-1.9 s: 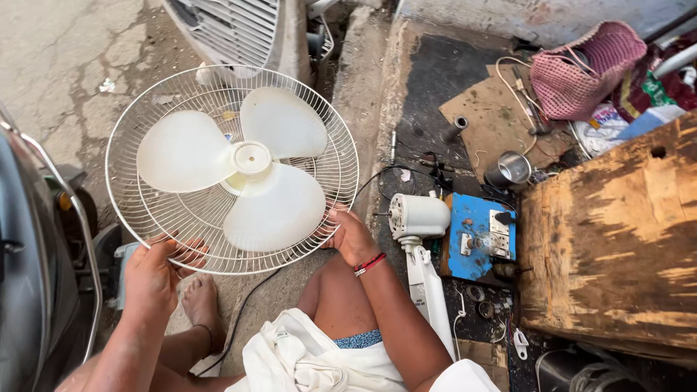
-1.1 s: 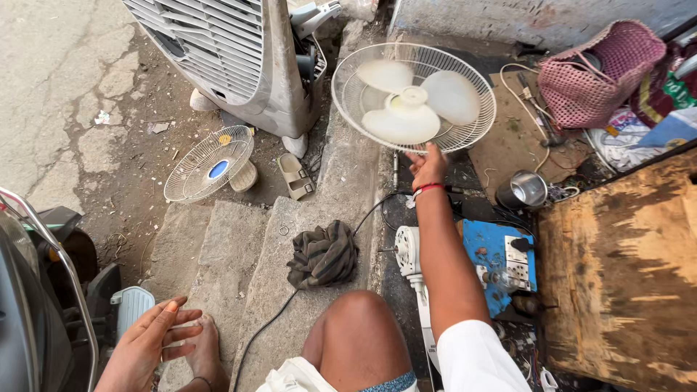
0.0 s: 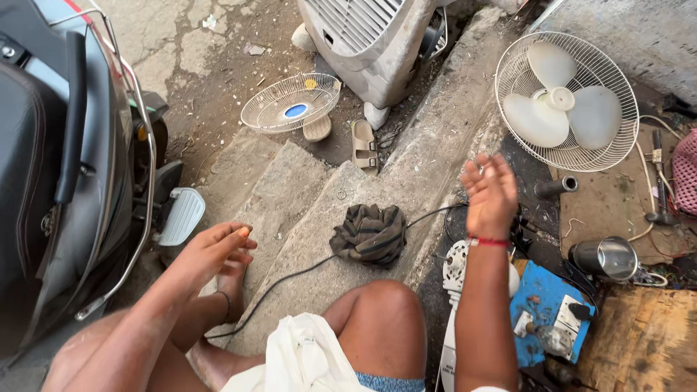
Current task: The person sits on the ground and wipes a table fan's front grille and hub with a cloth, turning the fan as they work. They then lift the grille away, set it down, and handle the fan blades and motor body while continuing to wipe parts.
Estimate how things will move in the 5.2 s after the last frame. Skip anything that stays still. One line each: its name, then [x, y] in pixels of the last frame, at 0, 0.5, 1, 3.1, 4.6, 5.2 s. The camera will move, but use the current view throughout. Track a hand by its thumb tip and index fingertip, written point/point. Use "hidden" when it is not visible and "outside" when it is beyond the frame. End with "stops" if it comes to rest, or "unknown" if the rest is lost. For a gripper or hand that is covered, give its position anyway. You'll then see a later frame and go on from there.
white front fan grille with blue hub: [292, 106] [292, 106] [292, 106] [285, 79] [269, 223] [268, 218]
left hand: [242, 231]/[250, 231] [240, 241]/[242, 232] [249, 211]/[247, 203] [273, 87]/[272, 72] [257, 224]/[196, 182] [244, 226]/[208, 183]
right hand: [492, 169]/[495, 157] [448, 336]/[450, 323] [412, 294]/[426, 281] [417, 300]/[422, 289] [258, 310]/[262, 293] [380, 229]/[382, 220]

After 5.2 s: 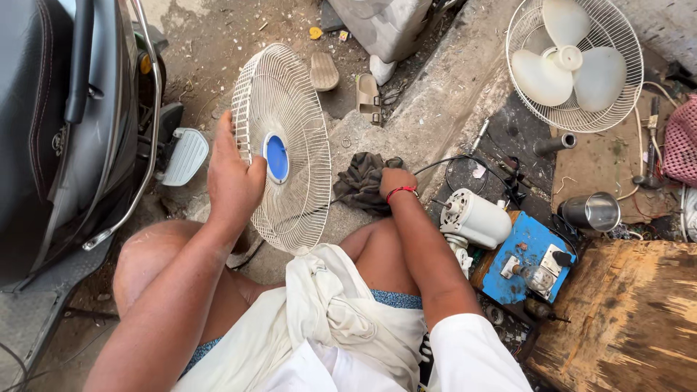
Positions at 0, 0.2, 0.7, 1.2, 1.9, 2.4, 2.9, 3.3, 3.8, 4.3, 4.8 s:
white front fan grille with blue hub: [279, 152] [285, 158] [299, 155] [300, 153] [303, 156] [306, 152] stops
dark striped cloth: [366, 183] [370, 180] [335, 130] [308, 143] [307, 126] [302, 144] [317, 149] [299, 168] [312, 187] [297, 197] [311, 133]
left hand: [256, 158]/[222, 111] [256, 156]/[229, 110] [265, 143]/[250, 98] [268, 144]/[253, 103] [261, 151]/[250, 114] [265, 144]/[256, 111] [265, 137]/[257, 105] [259, 135]/[256, 107] [260, 133]/[256, 107] [255, 130]/[253, 103] [263, 134]/[259, 106]
right hand: [381, 180]/[384, 172] [393, 165]/[395, 163] [365, 109]/[366, 100] [282, 141]/[291, 122] [291, 87]/[306, 79] [302, 103]/[306, 85] [254, 149]/[262, 133] [292, 133]/[289, 118] [245, 211]/[245, 199] [255, 172]/[251, 159] [346, 69]/[352, 65]

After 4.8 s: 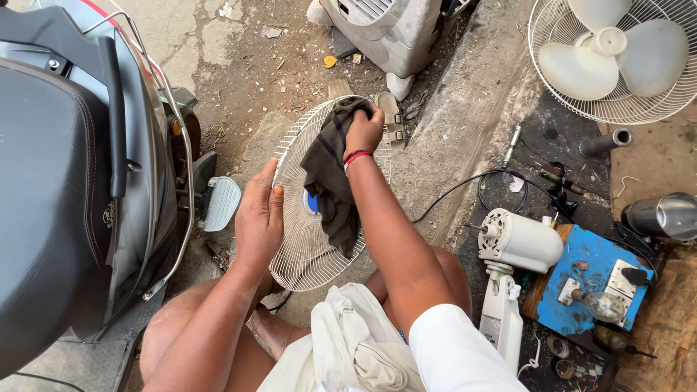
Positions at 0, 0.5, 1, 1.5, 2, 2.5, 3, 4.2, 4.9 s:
dark striped cloth: [331, 169] [328, 175] [363, 199] [332, 181] [357, 191] [353, 225] [355, 228] [355, 235] [360, 230]
left hand: [278, 186]/[271, 159] [274, 194]/[263, 165] [285, 198]/[276, 169] [282, 199]/[272, 170] [283, 198]/[272, 169] [278, 194]/[267, 168] [284, 197]/[275, 168] [299, 200]/[289, 171] [304, 197]/[295, 168]
right hand: [357, 101]/[363, 95] [304, 150]/[305, 142] [360, 173]/[360, 160] [293, 177]/[291, 162] [357, 180]/[353, 174] [319, 252]/[316, 245] [334, 199]/[340, 202] [334, 218]/[321, 204] [349, 201]/[343, 193]

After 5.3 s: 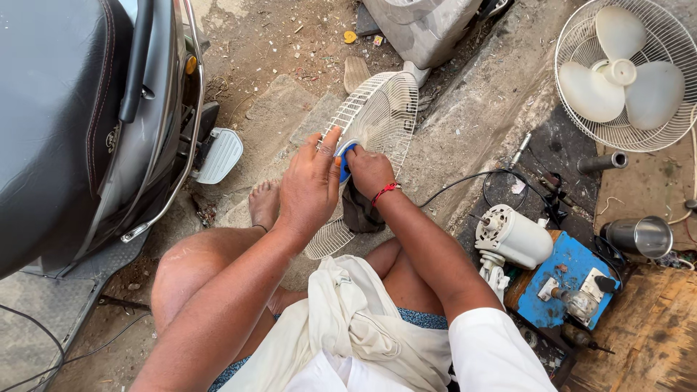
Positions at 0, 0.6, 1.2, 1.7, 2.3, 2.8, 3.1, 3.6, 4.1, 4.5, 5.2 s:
dark striped cloth: [362, 204] [362, 210] [359, 207] [349, 196] [347, 198] [353, 198] [365, 196] [360, 197] [352, 201] [356, 202] [358, 210]
left hand: [337, 160]/[333, 127] [333, 161]/[327, 127] [333, 164]/[331, 131] [332, 162]/[330, 131] [325, 162]/[324, 130] [336, 166]/[338, 133] [327, 156]/[325, 125] [325, 157]/[323, 126] [322, 158]/[319, 126] [330, 162]/[328, 129] [328, 168]/[325, 133]
right hand: [354, 165]/[354, 162] [344, 181]/[335, 178] [340, 179]/[334, 172] [346, 147]/[346, 144] [335, 151]/[339, 152] [354, 150]/[363, 151] [328, 171]/[333, 158] [339, 169]/[337, 148] [334, 166]/[334, 148] [347, 170]/[339, 151] [338, 188]/[327, 180]

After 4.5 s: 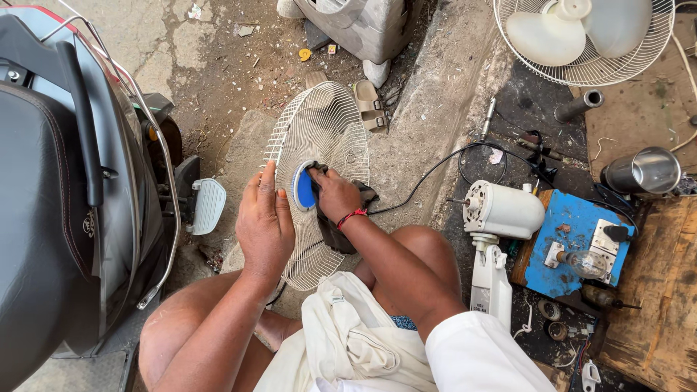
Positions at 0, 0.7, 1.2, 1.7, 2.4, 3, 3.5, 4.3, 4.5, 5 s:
dark striped cloth: [340, 216] [345, 222] [343, 218] [338, 216] [335, 214] [325, 213] [350, 218] [343, 194] [340, 172] [319, 184]
left hand: [281, 192]/[269, 162] [282, 198]/[267, 167] [293, 197]/[283, 165] [292, 198]/[284, 165] [274, 189]/[265, 161] [269, 176]/[260, 149] [270, 181]/[263, 155] [276, 189]/[266, 161] [283, 191]/[275, 162] [281, 188]/[269, 160]
right hand: [322, 187]/[310, 171] [319, 206]/[307, 201] [329, 183]/[325, 171] [321, 184]/[314, 175] [317, 185]/[312, 172] [275, 220]/[266, 207] [318, 220]/[313, 217] [337, 152]/[347, 143] [346, 122]/[349, 107] [294, 152]/[301, 140]

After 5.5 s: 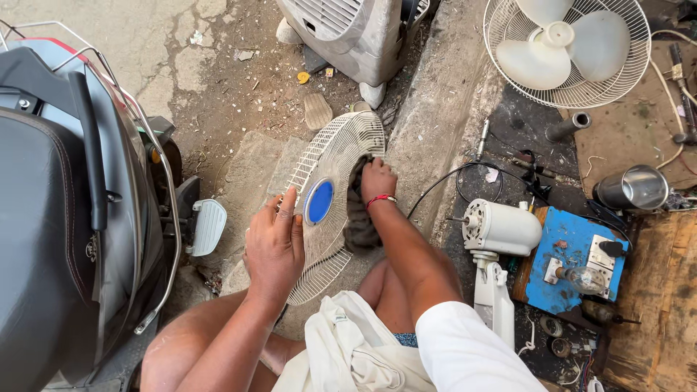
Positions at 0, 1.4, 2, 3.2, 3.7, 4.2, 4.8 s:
white front fan grille with blue hub: [326, 204] [326, 208] [317, 212] [284, 181] [273, 170] [304, 181] [318, 202]
dark striped cloth: [362, 207] [313, 233] [389, 151] [357, 171] [356, 217] [369, 152] [329, 182]
left hand: [299, 218]/[291, 189] [283, 209]/[273, 183] [286, 209]/[292, 183] [289, 182]/[294, 166] [267, 177]/[274, 162] [274, 196]/[294, 180] [306, 210]/[315, 193]
right hand: [369, 169]/[370, 165] [321, 190]/[310, 176] [379, 138]/[382, 129] [330, 193]/[325, 188] [364, 156]/[368, 143] [406, 88]/[402, 52] [326, 146]/[329, 121]

